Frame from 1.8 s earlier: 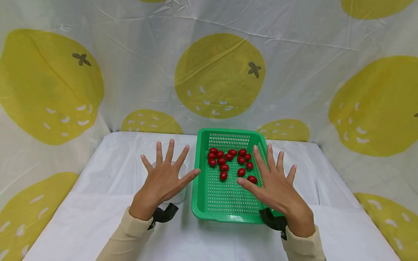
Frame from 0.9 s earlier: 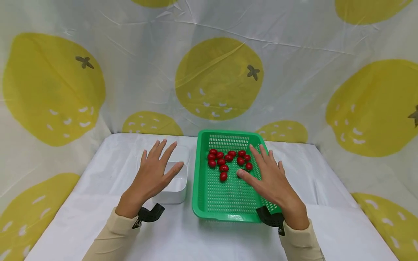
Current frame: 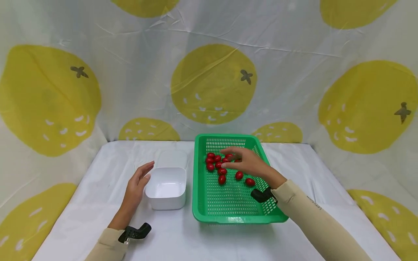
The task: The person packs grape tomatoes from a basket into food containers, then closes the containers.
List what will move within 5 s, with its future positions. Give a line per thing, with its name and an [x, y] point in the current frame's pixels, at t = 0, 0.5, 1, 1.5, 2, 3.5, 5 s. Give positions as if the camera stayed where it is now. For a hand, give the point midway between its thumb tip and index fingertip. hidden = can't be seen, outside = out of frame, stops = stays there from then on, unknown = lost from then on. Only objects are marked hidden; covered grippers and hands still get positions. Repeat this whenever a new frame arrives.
red grape tomato: [222, 180] [222, 180] [222, 180] [220, 183] [219, 184] [204, 170] [158, 196]
left hand: [154, 169] [158, 175] stops
right hand: [226, 160] [222, 167] [225, 176] [223, 182] [222, 186] [205, 171] [194, 168]

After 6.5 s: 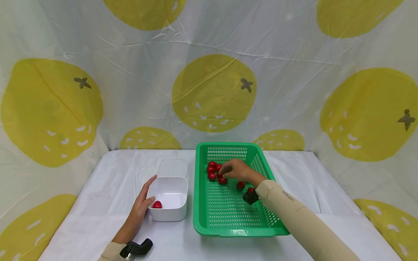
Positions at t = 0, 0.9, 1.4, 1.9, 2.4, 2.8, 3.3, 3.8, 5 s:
red grape tomato: [223, 180] [221, 185] [221, 185] [222, 185] [217, 179] [208, 174] [195, 172] [183, 177] [181, 202]
right hand: [226, 176] [225, 185] [224, 186] [226, 186] [220, 180] [211, 175] [197, 173] [184, 177] [192, 174]

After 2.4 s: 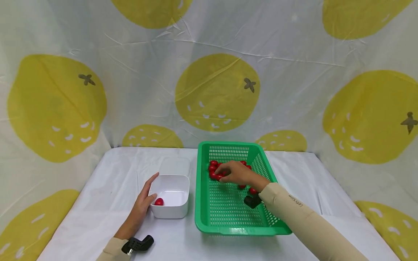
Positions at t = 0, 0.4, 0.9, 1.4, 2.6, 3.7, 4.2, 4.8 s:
red grape tomato: [219, 178] [210, 172] [197, 170] [184, 175] [183, 200] stops
right hand: [222, 179] [212, 174] [199, 172] [186, 176] [194, 172] [221, 163] [224, 168] [225, 174]

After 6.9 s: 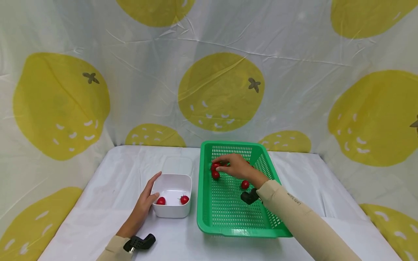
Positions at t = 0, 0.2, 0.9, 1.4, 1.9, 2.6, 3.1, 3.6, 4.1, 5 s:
red grape tomato: [215, 167] [211, 165] [193, 174] [184, 180] [181, 184] [187, 196] stops
right hand: [219, 167] [214, 166] [195, 175] [185, 181] [183, 185] [184, 185] [192, 177] [205, 170] [214, 167] [219, 171]

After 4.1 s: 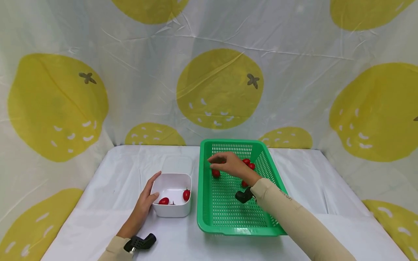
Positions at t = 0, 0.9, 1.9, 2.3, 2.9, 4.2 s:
red grape tomato: [216, 173] [216, 173] [215, 177] [216, 177] [213, 174] [205, 161]
right hand: [214, 165] [219, 170] [218, 179] [218, 179] [216, 175] [208, 162]

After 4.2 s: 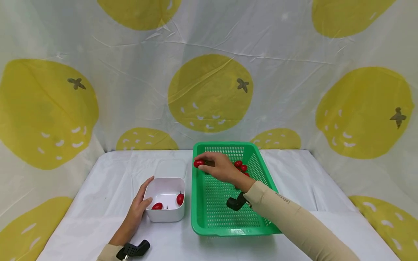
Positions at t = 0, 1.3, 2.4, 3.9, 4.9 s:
red grape tomato: [198, 164] [176, 181] [177, 194] stops
right hand: [201, 165] [178, 184] [178, 184] [208, 161] [209, 171]

